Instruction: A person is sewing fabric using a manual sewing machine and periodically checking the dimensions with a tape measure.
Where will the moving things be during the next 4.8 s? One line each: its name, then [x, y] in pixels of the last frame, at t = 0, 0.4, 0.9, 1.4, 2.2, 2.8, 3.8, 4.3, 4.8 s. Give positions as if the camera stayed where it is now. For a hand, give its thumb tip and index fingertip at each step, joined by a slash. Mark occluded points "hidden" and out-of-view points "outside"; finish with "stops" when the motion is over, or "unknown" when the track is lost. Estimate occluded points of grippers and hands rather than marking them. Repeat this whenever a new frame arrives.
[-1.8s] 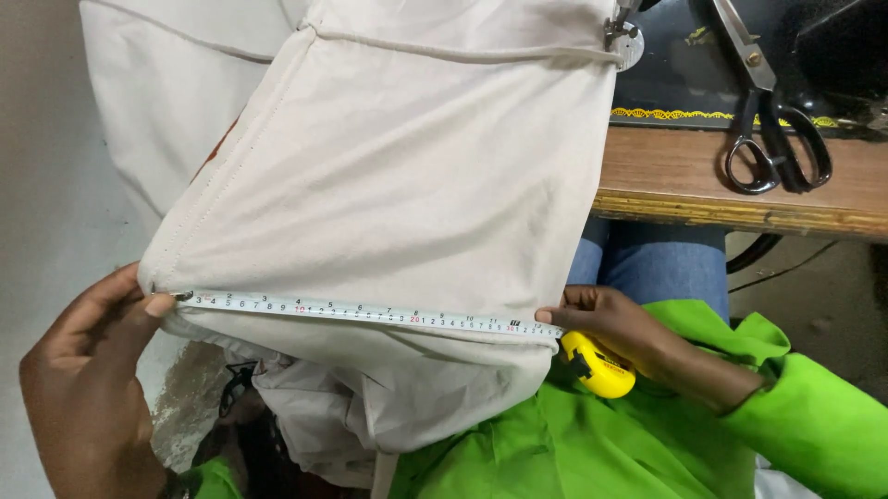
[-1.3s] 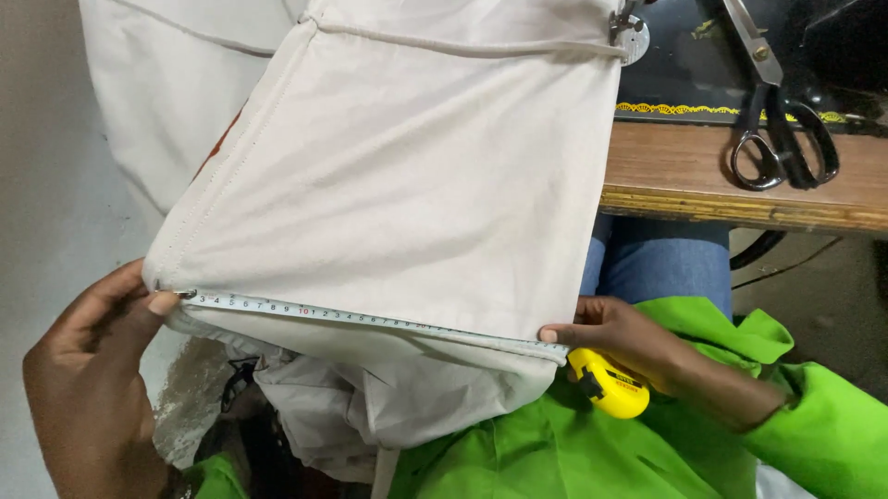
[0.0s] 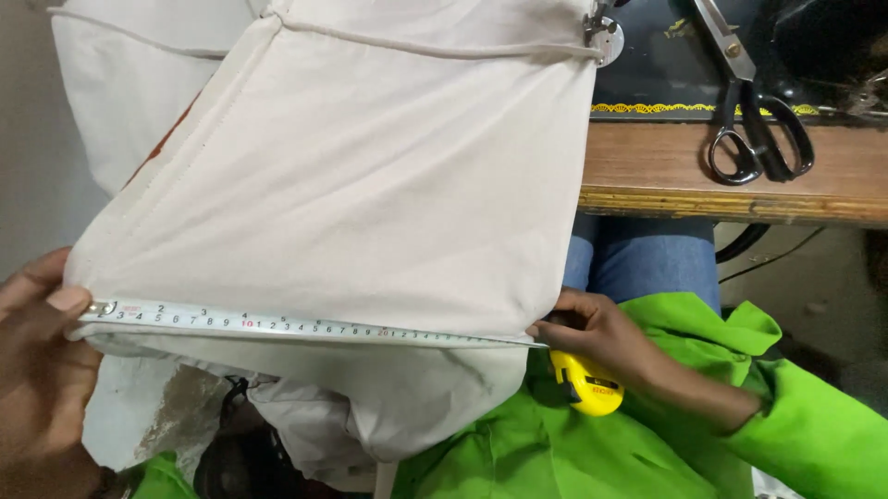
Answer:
yellow tape measure: [587, 384] [595, 400] [608, 403] [593, 407] [579, 419] hidden hidden hidden [603, 371]
white fabric cover with piping and brown panels: [375, 201] [390, 203] [404, 209] [405, 210] [406, 216] [413, 205] [425, 192] [430, 165] [405, 140]
left hand: [80, 293]/[82, 263] [136, 282]/[134, 260] [210, 333]/[206, 327] [553, 358]/[527, 355] [540, 347]/[551, 346] [544, 354]/[546, 329] [566, 378]/[558, 346] [592, 65]/[593, 46] [575, 65]/[574, 33]
right hand: [531, 332]/[524, 329] [534, 350]/[526, 340] [553, 342]/[535, 336] [555, 338]/[544, 347] [534, 346]/[514, 338] [538, 328]/[512, 316] [550, 366]/[565, 337] [556, 322]/[565, 330] [509, 310]/[523, 331]

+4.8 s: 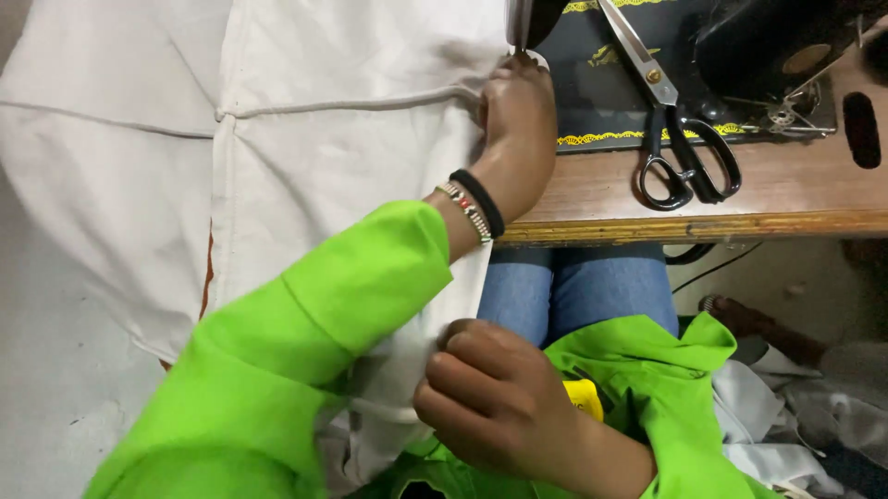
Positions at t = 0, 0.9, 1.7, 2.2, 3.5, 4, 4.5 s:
white fabric cover with piping and brown panels: [340, 201] [368, 217] [356, 194] [358, 201] [349, 180] [342, 168] [332, 158]
left hand: [517, 94]/[513, 63] [513, 107]/[512, 97] [517, 124]/[514, 74] [515, 114]/[511, 86] [480, 55]/[495, 36] [517, 49]/[509, 18] [522, 35]/outside
right hand: [425, 398]/[452, 406] [528, 381]/[538, 388] [557, 35]/[554, 23] [526, 26]/[536, 18] [509, 325]/[523, 325] [510, 317]/[508, 296] [524, 286]/[526, 273]

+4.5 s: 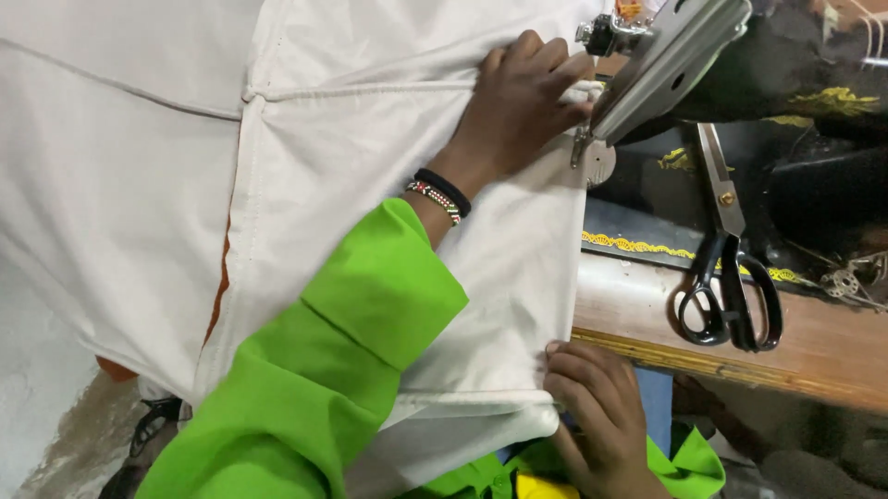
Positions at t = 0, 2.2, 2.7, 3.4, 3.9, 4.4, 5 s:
white fabric cover with piping and brown panels: [354, 201] [342, 97] [339, 70] [381, 165] [399, 217] [385, 183] [362, 231]
left hand: [591, 111]/[584, 71] [572, 59]/[558, 28] unknown
right hand: [545, 410]/[546, 387] [558, 228]/[560, 197] [550, 212]/[553, 171] [584, 323]/[560, 329] unknown

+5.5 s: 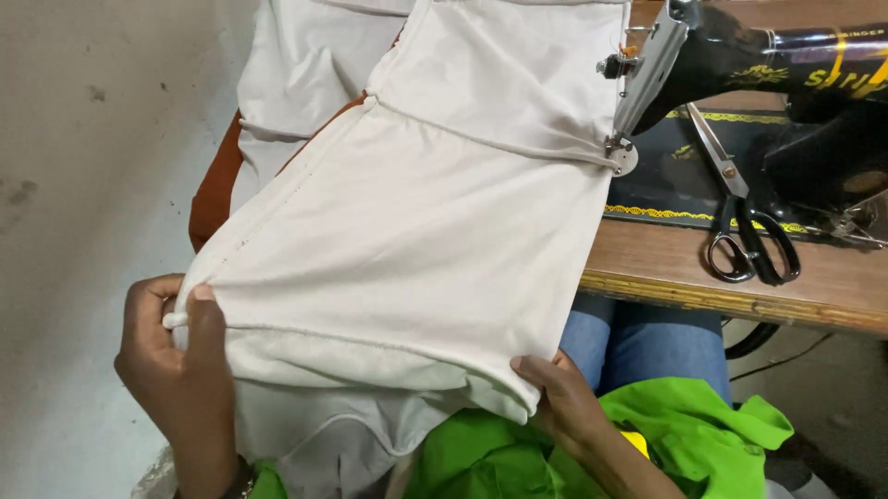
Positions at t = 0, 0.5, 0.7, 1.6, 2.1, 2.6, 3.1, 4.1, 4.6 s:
yellow tape measure: [634, 444] [634, 444] [634, 444] [634, 444] [634, 444] [634, 444] [625, 451] [611, 462] [600, 372]
white fabric cover with piping and brown panels: [416, 236] [426, 236] [426, 238] [427, 252] [440, 252] [439, 250] [462, 269] [463, 269] [455, 277]
left hand: [200, 295]/[202, 300] [233, 302]/[240, 310] [231, 297]/[236, 300] [234, 281]/[226, 279] [509, 401]/[480, 381] [499, 406]/[491, 397] [621, 420]/[607, 440] [359, 328]/[361, 323] [343, 358]/[343, 346]
right hand: [515, 362]/[504, 339] [495, 342]/[487, 316] [497, 349]/[508, 313] [491, 395]/[499, 356] [518, 372]/[497, 368] [533, 381]/[506, 374] [561, 415]/[548, 389] [617, 494]/[594, 425] [595, 400]/[570, 340]

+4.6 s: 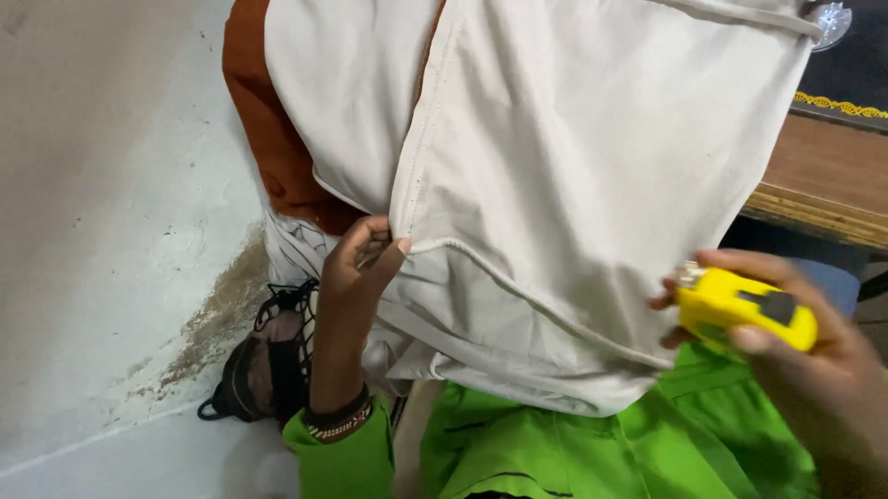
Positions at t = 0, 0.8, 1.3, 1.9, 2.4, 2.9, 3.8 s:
yellow tape measure: [746, 310] [436, 249] [444, 259] [765, 389] [723, 391] [720, 398] [730, 400]
white fabric cover with piping and brown panels: [555, 166] [552, 158] [563, 151] [536, 152] [532, 146] [527, 140] [532, 146]
left hand: [407, 244]/[405, 230] [402, 252]/[406, 236] [414, 244]/[420, 230] [373, 223]/[374, 215] [338, 205]/[334, 198] [307, 194]/[302, 183] [321, 191]/[318, 186]
right hand: [717, 339]/[687, 265] [433, 280]/[429, 226] [430, 286]/[435, 238] [727, 390]/[731, 372] [640, 341]/[619, 333] [638, 349]/[615, 338] [646, 355]/[629, 351]

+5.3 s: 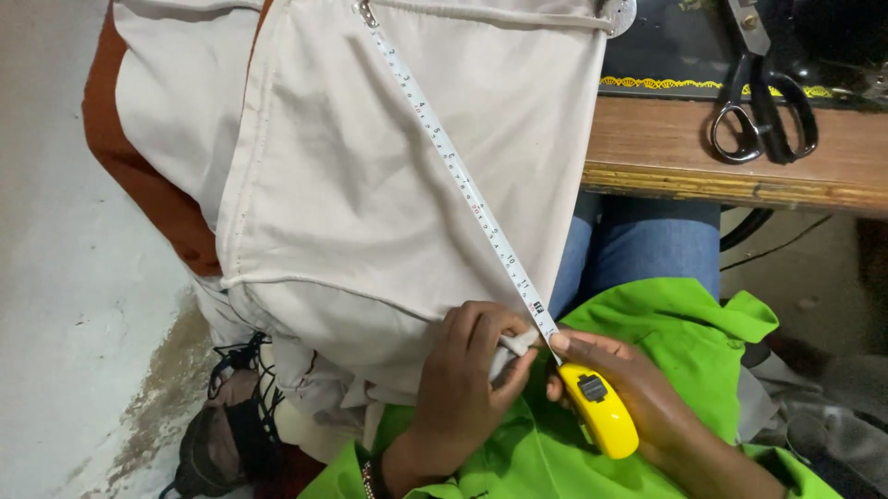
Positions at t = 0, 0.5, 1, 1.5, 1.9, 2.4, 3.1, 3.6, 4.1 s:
yellow tape measure: [599, 409] [669, 447] [585, 376] stops
white fabric cover with piping and brown panels: [388, 180] [395, 178] [415, 181] [410, 152] [413, 115] [417, 101] [385, 98] [402, 142] [413, 121]
left hand: [525, 351]/[518, 327] [514, 348]/[516, 333] [544, 351]/[555, 324] [578, 110]/[599, 96] [576, 25]/[592, 14] [585, 29]/[591, 17] [614, 28]/[581, 49] [588, 33]/[597, 20] [596, 53]/outside
right hand: [557, 342]/[535, 354] [642, 359]/[647, 404] [577, 311]/[587, 290] [557, 332]/[555, 315] [563, 303]/[573, 318] [555, 297]/[570, 316] [570, 292]/[551, 315] [566, 326]/[575, 328] [677, 22]/[667, 39]

